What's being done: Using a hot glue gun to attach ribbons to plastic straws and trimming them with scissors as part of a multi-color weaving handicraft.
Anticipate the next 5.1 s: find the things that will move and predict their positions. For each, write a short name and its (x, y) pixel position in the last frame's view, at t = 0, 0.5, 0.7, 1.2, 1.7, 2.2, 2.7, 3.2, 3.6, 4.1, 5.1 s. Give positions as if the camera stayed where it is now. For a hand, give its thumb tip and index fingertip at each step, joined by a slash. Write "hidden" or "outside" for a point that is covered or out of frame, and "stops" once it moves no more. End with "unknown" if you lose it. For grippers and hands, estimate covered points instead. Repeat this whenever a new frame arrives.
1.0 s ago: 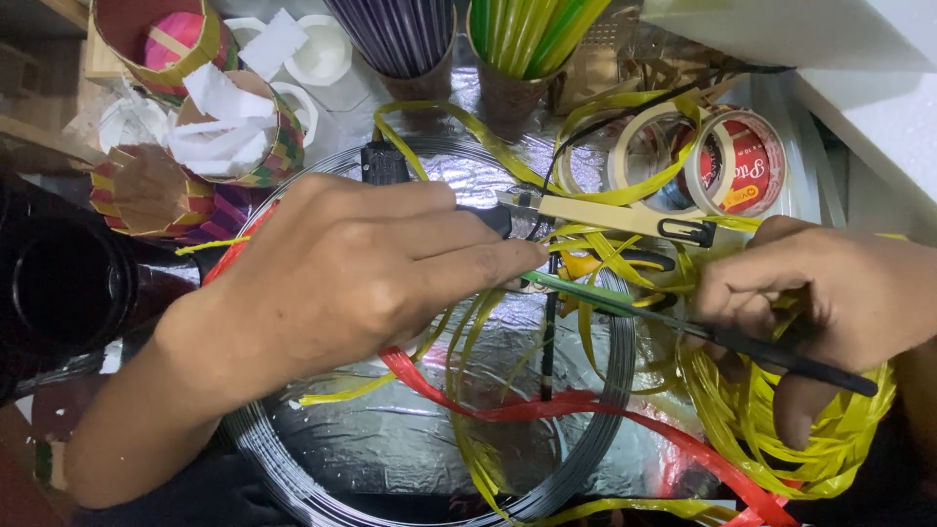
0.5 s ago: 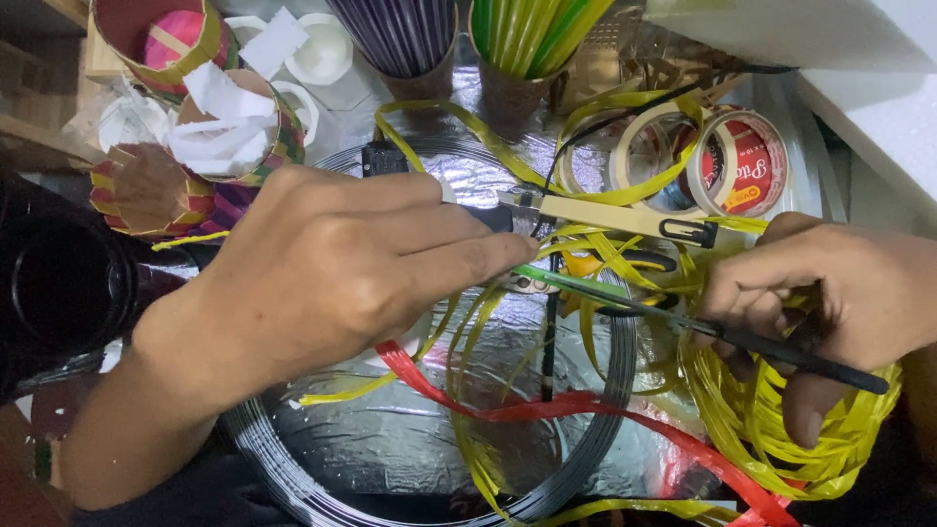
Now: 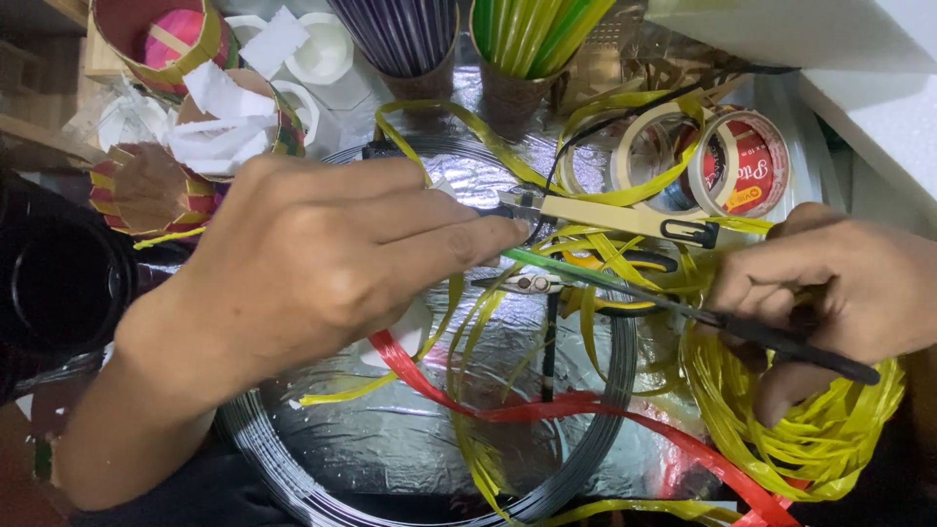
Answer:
black-handled scissors: (717, 321) (720, 327) (724, 329) (723, 339) (725, 332) (728, 338) (766, 242) (822, 211) (810, 219) (758, 218) (741, 239)
green plastic straw with ribbons attached: (553, 266) (553, 269) (558, 277) (571, 290) (562, 278) (568, 278) (606, 248) (615, 270) (616, 242) (627, 254) (636, 264)
left hand: (457, 196)/(505, 220) (442, 197)/(502, 226) (440, 197)/(506, 228) (466, 238)/(520, 250) (447, 212)/(510, 239) (438, 231)/(514, 242) (429, 239)/(570, 232) (453, 262)/(584, 246) (458, 264)/(581, 231) (508, 281)/(592, 260) (516, 289)/(600, 273)
right hand: (776, 429)/(720, 346) (815, 449)/(742, 349) (822, 445)/(732, 356) (795, 449)/(708, 363) (808, 443)/(710, 357) (824, 447)/(717, 366) (721, 361)/(715, 269) (714, 327)/(720, 247) (708, 334)/(717, 252) (665, 296)/(695, 223) (652, 326)/(679, 263)

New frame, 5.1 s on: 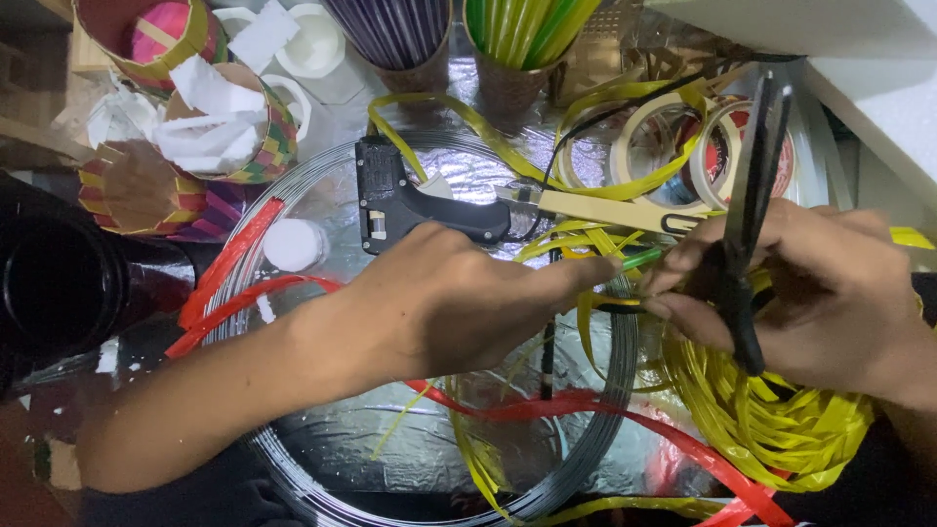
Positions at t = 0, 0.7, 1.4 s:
black-handled scissors: (744, 234) (731, 265) (801, 228)
green plastic straw with ribbons attached: (635, 261) (616, 257) (592, 237)
left hand: (513, 286)/(599, 270) (543, 288)/(569, 273) (530, 280)/(560, 222)
right hand: (652, 323)/(680, 259) (650, 336)/(663, 287) (720, 316)/(731, 225)

